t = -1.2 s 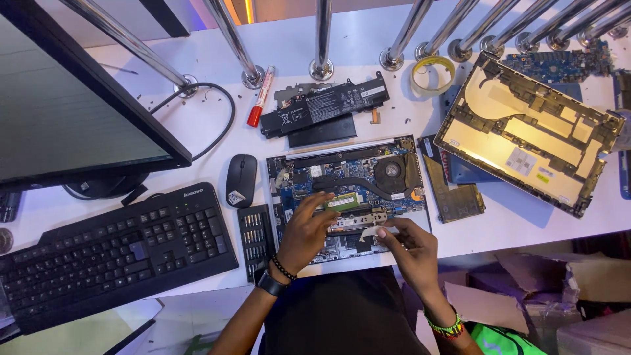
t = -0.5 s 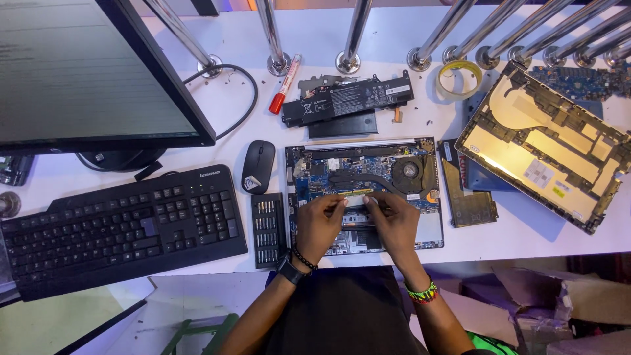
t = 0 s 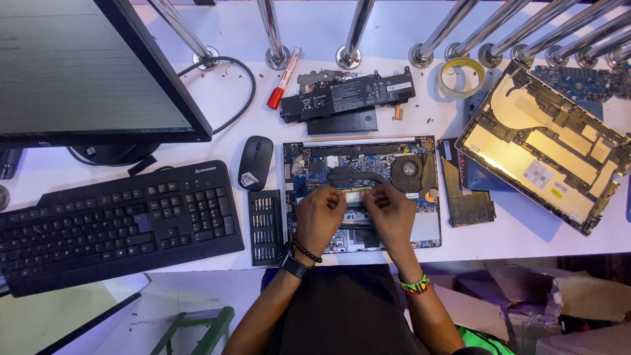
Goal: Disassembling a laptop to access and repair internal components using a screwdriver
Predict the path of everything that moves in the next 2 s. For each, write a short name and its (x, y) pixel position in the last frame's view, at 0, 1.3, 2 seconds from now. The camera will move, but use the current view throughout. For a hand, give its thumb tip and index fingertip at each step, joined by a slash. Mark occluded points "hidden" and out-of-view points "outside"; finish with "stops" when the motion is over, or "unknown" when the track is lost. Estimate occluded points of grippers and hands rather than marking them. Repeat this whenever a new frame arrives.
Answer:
green RAM stick: (353, 193) (360, 202) (356, 232)
strip of masking tape: (354, 197) (359, 201) (356, 224)
left hand: (344, 196)/(342, 194) (354, 199)/(352, 197) (345, 237)/(345, 222)
right hand: (361, 193)/(370, 194) (361, 202)/(367, 194) (367, 210)/(360, 211)

